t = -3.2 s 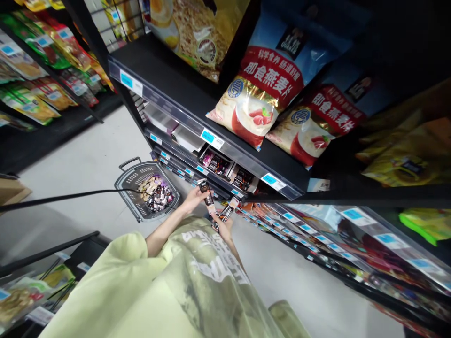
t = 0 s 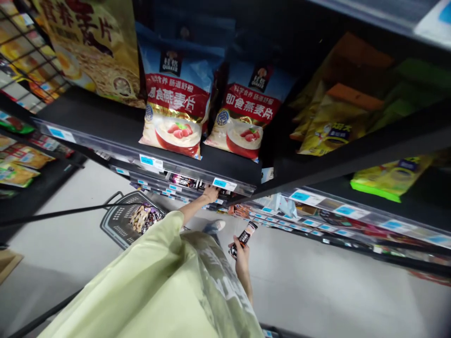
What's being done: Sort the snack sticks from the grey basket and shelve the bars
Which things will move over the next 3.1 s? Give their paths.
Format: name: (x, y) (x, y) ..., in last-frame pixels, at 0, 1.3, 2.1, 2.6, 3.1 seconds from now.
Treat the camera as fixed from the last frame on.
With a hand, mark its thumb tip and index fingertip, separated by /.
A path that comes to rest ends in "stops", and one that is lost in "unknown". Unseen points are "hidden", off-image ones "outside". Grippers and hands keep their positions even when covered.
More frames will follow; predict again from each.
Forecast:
black and peach snack bar: (242, 239) (192, 233) (185, 230) (211, 198) hidden
left hand: (220, 194)/(221, 192) (193, 215)/(194, 210) (177, 222)/(177, 222) (169, 220)/(171, 218) (157, 233)/(157, 231)
right hand: (235, 236)/(233, 246) (189, 241)/(193, 240) (187, 233)/(190, 223) (210, 204)/(210, 195) unknown

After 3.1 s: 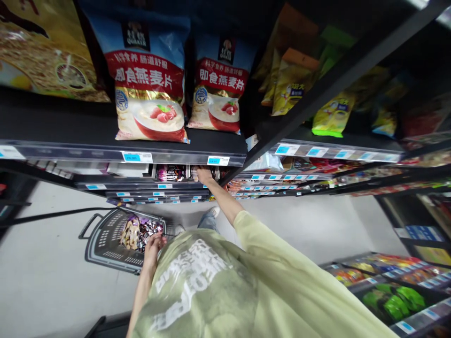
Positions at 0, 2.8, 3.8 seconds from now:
left hand: (163, 235)/(161, 234) (204, 328)/(205, 325) (197, 335)/(205, 326)

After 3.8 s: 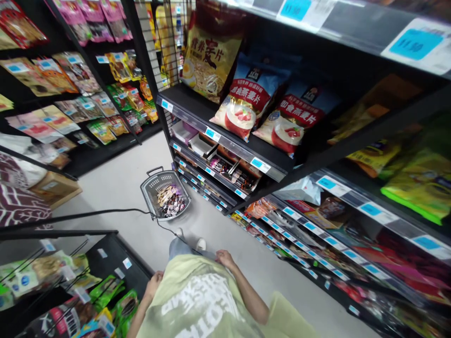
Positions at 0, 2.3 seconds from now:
left hand: (160, 277)/(168, 280) (167, 231)/(160, 231)
right hand: (216, 255)/(216, 253) (179, 207)/(184, 207)

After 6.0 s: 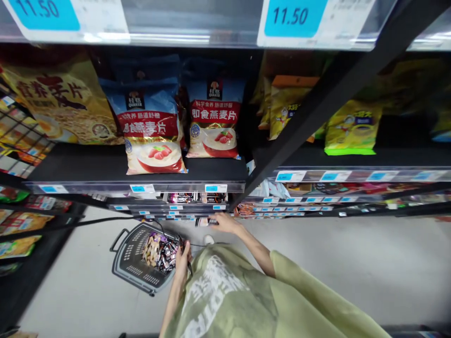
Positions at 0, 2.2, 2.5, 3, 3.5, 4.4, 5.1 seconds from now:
black and peach snack bar: (208, 222) (211, 198) hidden hidden hidden hidden hidden
black and peach snack bar: (183, 249) (192, 249) (202, 238) (208, 231) (210, 234) (207, 239) (206, 234)
left hand: (191, 242)/(190, 243) (194, 240)/(196, 239) (207, 237)/(204, 228) (210, 242)/(209, 239) (210, 244)/(213, 249) (206, 243)/(209, 251) (205, 244)/(202, 239)
right hand: (211, 222)/(212, 214) (206, 201)/(207, 193) (207, 227)/(207, 232) (208, 226)/(208, 223) (213, 218)/(211, 226) (207, 225)/(204, 234) (215, 218)/(213, 217)

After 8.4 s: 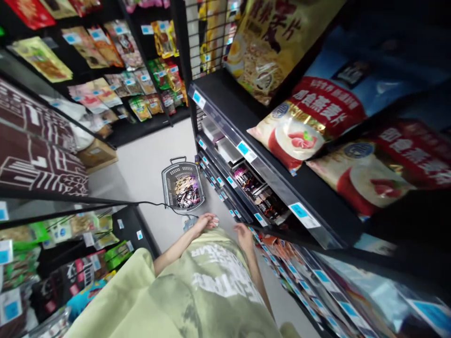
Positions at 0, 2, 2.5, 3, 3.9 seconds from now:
right hand: (241, 227)/(237, 226) (178, 198)/(178, 196) (205, 190)/(204, 190) (194, 191)/(193, 190) (194, 199)/(202, 197)

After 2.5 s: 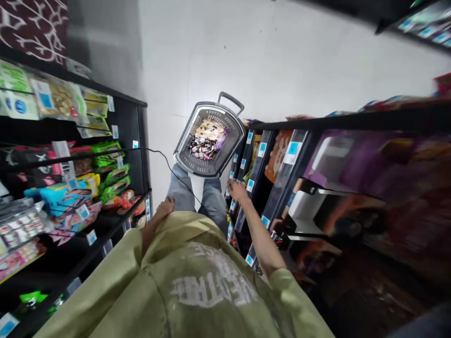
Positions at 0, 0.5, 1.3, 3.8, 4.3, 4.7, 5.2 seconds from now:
bunch of black and purple snack bars: hidden hidden hidden (156, 226) (148, 219) stops
black and purple snack bar: hidden hidden hidden (167, 235) (161, 230) (170, 230) (221, 266)
right hand: (229, 188)/(227, 184) (215, 165)/(215, 161) (207, 152)/(215, 156) (153, 234)/(164, 228) (158, 233)/(156, 226) (168, 230)/(167, 222) (222, 280)/(225, 258)

